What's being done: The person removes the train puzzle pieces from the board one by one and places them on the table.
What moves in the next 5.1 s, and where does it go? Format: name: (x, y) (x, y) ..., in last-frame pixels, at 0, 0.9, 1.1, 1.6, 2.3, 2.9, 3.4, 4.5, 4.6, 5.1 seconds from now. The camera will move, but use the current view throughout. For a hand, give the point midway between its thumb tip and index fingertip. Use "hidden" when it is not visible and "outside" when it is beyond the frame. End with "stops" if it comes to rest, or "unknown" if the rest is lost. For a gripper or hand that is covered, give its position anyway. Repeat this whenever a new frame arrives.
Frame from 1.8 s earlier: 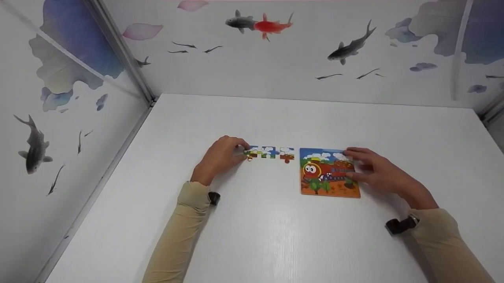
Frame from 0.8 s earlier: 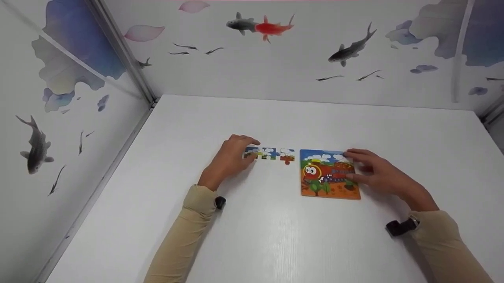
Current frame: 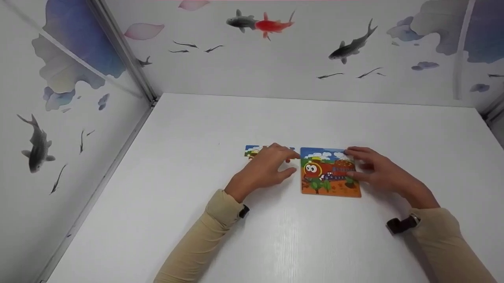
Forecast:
left hand: (301, 166) (343, 172) (348, 173) (349, 171) (348, 170) (347, 169) (347, 170) (349, 166) (349, 164) (343, 161)

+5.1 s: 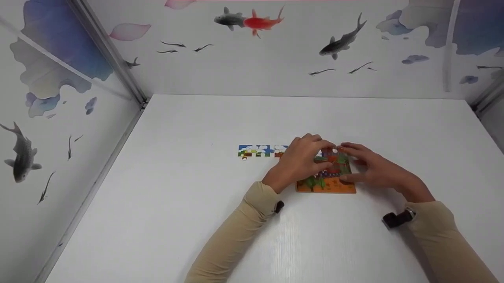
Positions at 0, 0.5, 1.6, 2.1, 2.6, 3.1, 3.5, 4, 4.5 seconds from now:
red and green train carriage puzzle piece: (337, 160) (322, 160) (294, 159) (285, 162) (283, 167) (282, 166) (283, 166) (278, 164) (278, 164)
left hand: (336, 157) (322, 161) (293, 160) (285, 164) (283, 167) (282, 167) (282, 167) (290, 167) (312, 170)

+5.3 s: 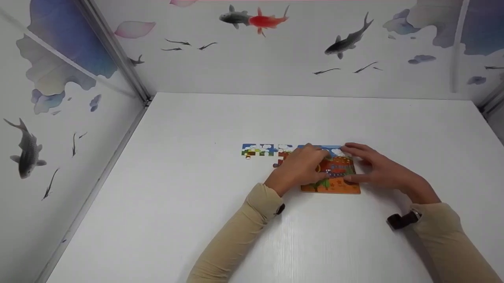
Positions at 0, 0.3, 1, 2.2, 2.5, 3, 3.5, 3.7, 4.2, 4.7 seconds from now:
red train body puzzle piece with wheels: (329, 167) (329, 167) (329, 167) (329, 167) (329, 167) (328, 165) (327, 164) (326, 163) (317, 161) (317, 161)

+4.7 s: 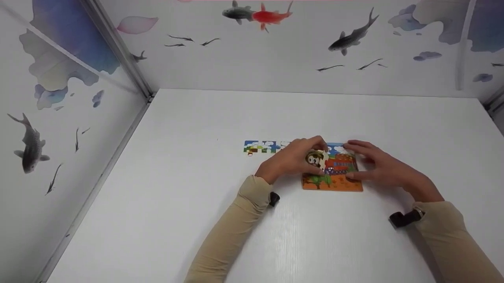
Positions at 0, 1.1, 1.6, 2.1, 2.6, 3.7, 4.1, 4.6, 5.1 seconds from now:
red train body puzzle piece with wheels: (320, 159) (326, 154) (311, 140) (287, 142) (275, 151) (269, 160) stops
left hand: (329, 163) (336, 158) (319, 145) (297, 145) (286, 153) (278, 164) stops

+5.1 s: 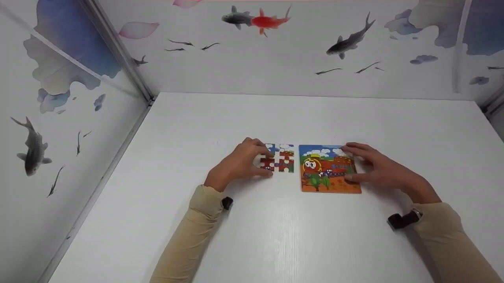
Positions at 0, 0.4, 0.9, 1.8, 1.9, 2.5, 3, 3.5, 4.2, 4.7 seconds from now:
left hand: (276, 167) (286, 168) (304, 171) (314, 171) stops

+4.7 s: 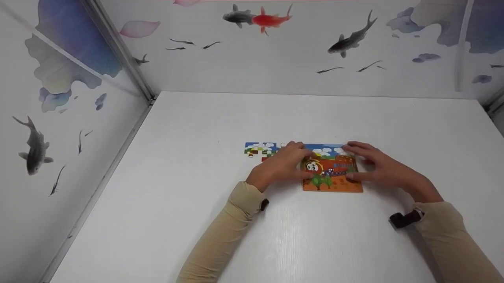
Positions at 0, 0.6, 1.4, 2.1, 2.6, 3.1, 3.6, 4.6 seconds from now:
train face puzzle piece with eyes: (313, 167) (315, 169) (310, 163) (288, 153) (273, 152) (262, 156) (250, 160) (248, 164)
left hand: (318, 169) (320, 174) (314, 166) (293, 155) (279, 154) (267, 158) (255, 163) (255, 167)

